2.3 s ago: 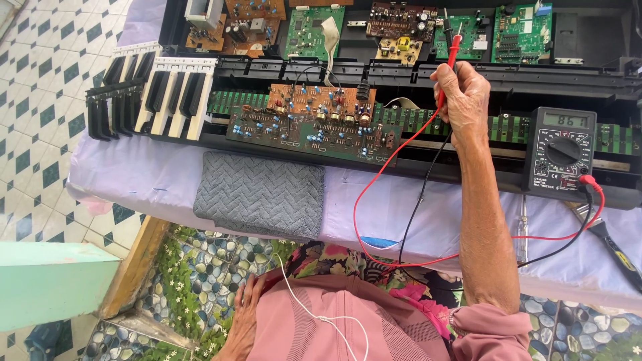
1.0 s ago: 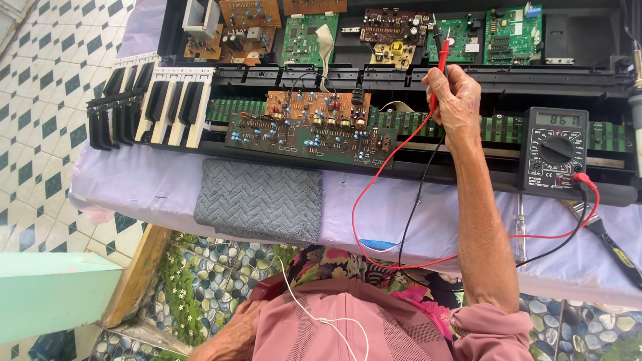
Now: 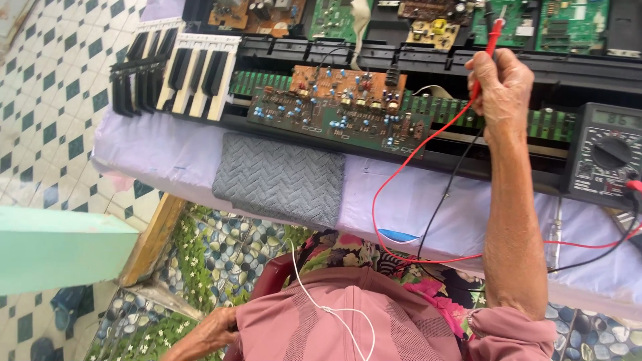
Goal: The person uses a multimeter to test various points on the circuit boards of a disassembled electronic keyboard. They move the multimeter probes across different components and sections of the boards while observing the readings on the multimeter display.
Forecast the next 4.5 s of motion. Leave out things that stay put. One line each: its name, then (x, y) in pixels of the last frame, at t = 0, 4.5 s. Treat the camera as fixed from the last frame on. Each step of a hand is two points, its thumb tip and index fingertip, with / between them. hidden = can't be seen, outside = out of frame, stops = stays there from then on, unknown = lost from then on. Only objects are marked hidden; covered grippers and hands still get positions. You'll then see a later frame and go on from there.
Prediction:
left hand: (250, 343)/(261, 327) (239, 252)/(228, 240)

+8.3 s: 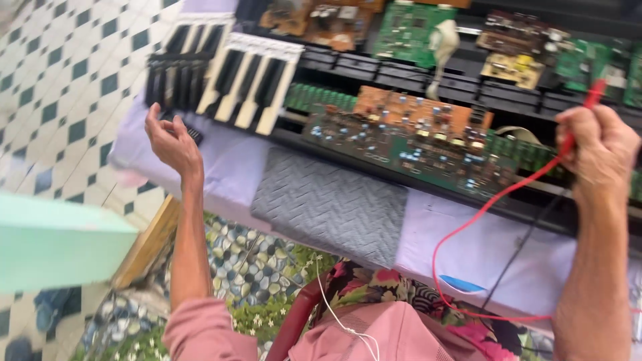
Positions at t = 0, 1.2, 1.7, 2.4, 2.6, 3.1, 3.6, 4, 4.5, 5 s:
red multimeter probe: (588, 106) (557, 94) (466, 116) (452, 132) (454, 138) stops
black multimeter probe: hidden (595, 112) (571, 136) (554, 147) (560, 153) (549, 153) (552, 151) (548, 151) (579, 158) (571, 160)
black keypad mobile phone: (183, 130) (196, 126) stops
left hand: (180, 120)/(164, 109) (544, 118)/(560, 88) (468, 118)/(468, 113) (447, 134)/(446, 129) (450, 143)/(447, 136) (452, 141)/(449, 136) stops
right hand: (576, 111)/(565, 121) (607, 121)/(583, 117) (559, 134)/(558, 125) (568, 147)/(565, 139) (577, 153)/(572, 145) (566, 152)/(562, 144) (566, 151)/(562, 143) (562, 152)/(559, 145) (595, 159)/(591, 150) (585, 158)/(581, 152)

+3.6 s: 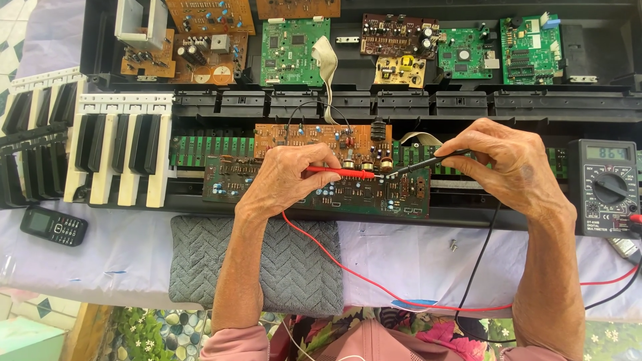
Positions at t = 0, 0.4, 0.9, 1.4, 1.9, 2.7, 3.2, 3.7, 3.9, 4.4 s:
red multimeter probe: (340, 171) (340, 171) (341, 170) (341, 169) (340, 168) (289, 148) (298, 142) (302, 145) (302, 146) (272, 150)
black multimeter probe: (431, 161) (429, 161) (456, 162) (450, 165) (445, 158) (380, 139) (385, 132) (387, 138) (387, 139) (367, 145)
left hand: (338, 176)/(333, 173) (338, 175)/(333, 172) (339, 173)/(332, 172) (340, 172)/(333, 172) (338, 172)/(332, 170) (293, 153)/(290, 147) (301, 148)/(296, 143) (302, 148)/(300, 143) (301, 149)/(298, 143) (275, 152)/(272, 147)
right hand: (443, 159)/(437, 152) (441, 160)/(436, 153) (469, 160)/(463, 152) (461, 161)/(456, 156) (455, 155)/(450, 149) (395, 137)/(390, 131) (396, 131)/(393, 126) (399, 134)/(396, 129) (400, 135)/(397, 130) (382, 140)/(374, 135)

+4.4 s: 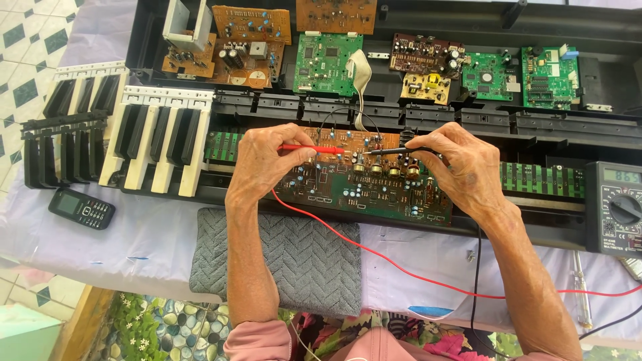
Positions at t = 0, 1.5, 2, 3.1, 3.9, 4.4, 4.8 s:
red multimeter probe: (313, 148) (274, 140) (255, 148) (232, 170) (222, 180) stops
black multimeter probe: (401, 150) (357, 137) (330, 154) (304, 158) (281, 156) (281, 161) (285, 159)
left hand: (315, 150)/(314, 145) (276, 143)/(273, 141) (257, 153)/(253, 151) (234, 172)/(230, 172) (223, 183)/(218, 181) (222, 188)/(217, 184) (224, 189)/(219, 183)
right hand: (416, 147)/(409, 142) (366, 136)/(366, 131) (345, 153)/(339, 146) (313, 156)/(309, 153) (295, 153)/(288, 151) (293, 157)/(287, 155) (296, 156)/(294, 155)

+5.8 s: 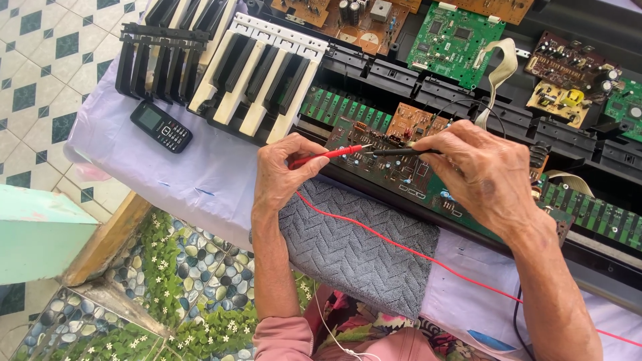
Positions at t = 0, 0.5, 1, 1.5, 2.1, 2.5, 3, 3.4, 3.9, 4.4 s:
red multimeter probe: (329, 154) (330, 159) (338, 167) (340, 169) (343, 170) (341, 168) (342, 167) (341, 168) (339, 162) (515, 149)
black multimeter probe: (405, 151) (399, 157) (421, 159) (425, 165) (443, 165) (458, 167) (455, 168) (448, 160) (484, 152) (612, 167)
left hand: (328, 159)/(326, 156) (329, 163)/(327, 161) (337, 170)/(334, 166) (341, 171)/(338, 169) (342, 171)/(339, 168) (341, 170)/(338, 168) (342, 170)/(341, 166) (342, 170)/(340, 166) (337, 165)/(336, 162) (510, 150)/(504, 147)
right hand: (422, 153)/(415, 147) (411, 156)/(405, 151) (442, 159)/(430, 152) (443, 164)/(436, 159) (460, 163)/(453, 157) (477, 164)/(466, 158) (473, 164)/(466, 162) (464, 160)/(458, 152) (507, 154)/(497, 143) (638, 178)/outside

